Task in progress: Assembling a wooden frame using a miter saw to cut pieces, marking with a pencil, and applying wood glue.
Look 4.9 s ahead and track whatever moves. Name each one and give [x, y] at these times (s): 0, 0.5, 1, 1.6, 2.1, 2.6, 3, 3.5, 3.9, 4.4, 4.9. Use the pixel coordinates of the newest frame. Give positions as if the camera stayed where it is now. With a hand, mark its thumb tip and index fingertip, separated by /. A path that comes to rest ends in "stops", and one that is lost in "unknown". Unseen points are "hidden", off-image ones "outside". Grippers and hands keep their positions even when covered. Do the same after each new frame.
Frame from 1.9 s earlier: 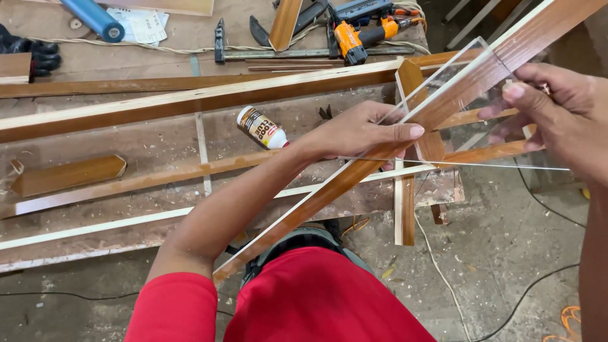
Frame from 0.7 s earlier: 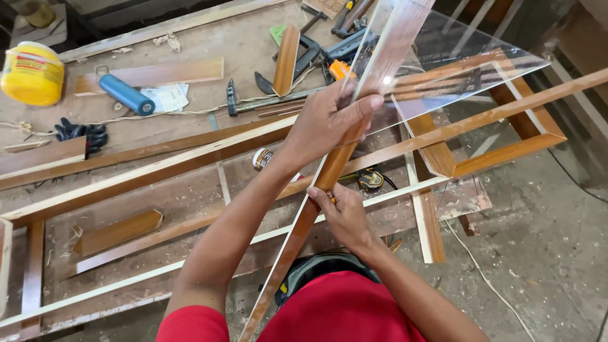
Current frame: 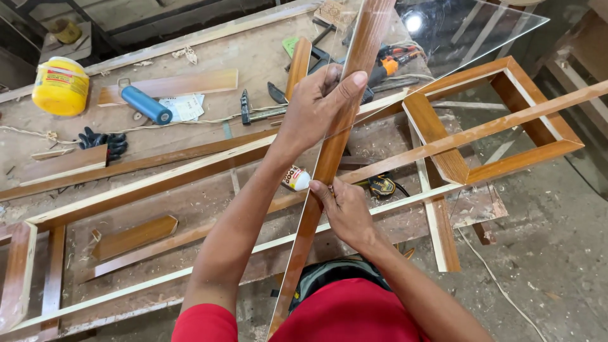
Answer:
long brown laminated plywood strip: [334, 147] [329, 150] [328, 153] [332, 156] [333, 155] [332, 155] [331, 157] [330, 157] [331, 160] [332, 159] [337, 152]
clear plastic set square: [427, 43] [418, 42] [415, 49] [415, 55] [422, 53] [417, 58] [412, 59] [408, 53] [407, 52] [408, 53] [419, 50]
orange pencil: [336, 193] [330, 187] [332, 187] [334, 187] [333, 187] [333, 186] [342, 192] [364, 154] [353, 154] [410, 135] [336, 202]
left hand: [360, 79]/[341, 98] [353, 73]/[347, 93] [352, 71]/[347, 93] [364, 79]/[357, 93] [363, 73]/[356, 91] [358, 73]/[353, 94] [363, 76]/[359, 94] [363, 76]/[366, 85] [367, 79]/[371, 81] [364, 77]/[365, 87] [368, 71]/[361, 76]
right hand: [313, 182]/[320, 194] [310, 181]/[319, 192] [311, 180]/[320, 191] [314, 180]/[321, 192] [316, 178]/[323, 191] [315, 179]/[322, 194] [323, 183]/[327, 191] [361, 155]/[357, 146] [344, 154]/[343, 143] [400, 132]/[398, 126] [313, 204]/[311, 202]

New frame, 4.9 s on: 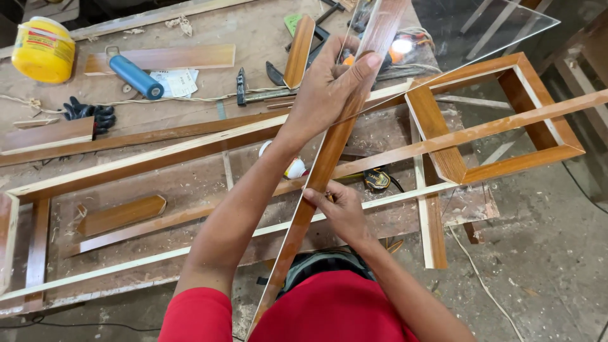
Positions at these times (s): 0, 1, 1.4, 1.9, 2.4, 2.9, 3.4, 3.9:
long brown laminated plywood strip: [333, 144] [342, 132] [345, 137] [352, 135] [298, 161] [268, 170] [278, 170] [282, 170]
clear plastic set square: [432, 40] [283, 158] [302, 155] [297, 149] stops
orange pencil: [329, 195] hidden hidden hidden [365, 98] [342, 124] [349, 126] [354, 125]
left hand: [374, 59]/[366, 64] [279, 147]/[279, 157] [290, 156]/[289, 161] [312, 216]/[314, 223] [260, 215]/[246, 225] [223, 214]/[196, 216] [228, 215]/[203, 217] [231, 215]/[205, 218]
right hand: [304, 195]/[303, 193] [314, 173]/[310, 176] [318, 173]/[316, 186] [327, 179]/[322, 193] [353, 102]/[345, 98] [330, 130]/[328, 130] [335, 131]/[336, 133] [340, 129]/[340, 131]

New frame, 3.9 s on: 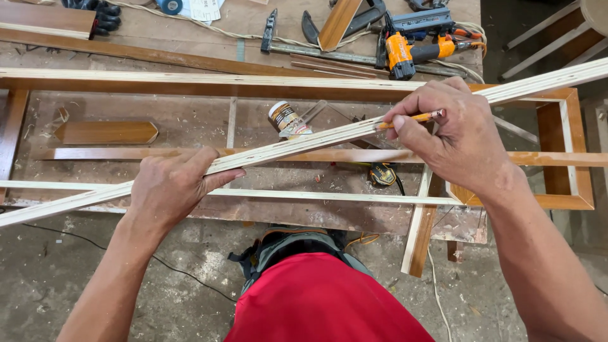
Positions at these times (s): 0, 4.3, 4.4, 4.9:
long brown laminated plywood strip: [309, 144] outside outside outside
left hand: [236, 175]/[207, 170] outside outside outside
right hand: [393, 120]/[391, 122] outside outside outside

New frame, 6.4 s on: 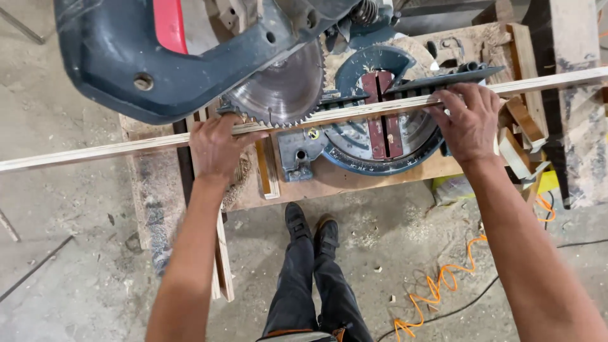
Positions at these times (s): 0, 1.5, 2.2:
long brown laminated plywood strip: [309, 120] [335, 102] [331, 105]
left hand: [266, 138]/[240, 128] [234, 127]/[200, 102] [258, 130]/[234, 117]

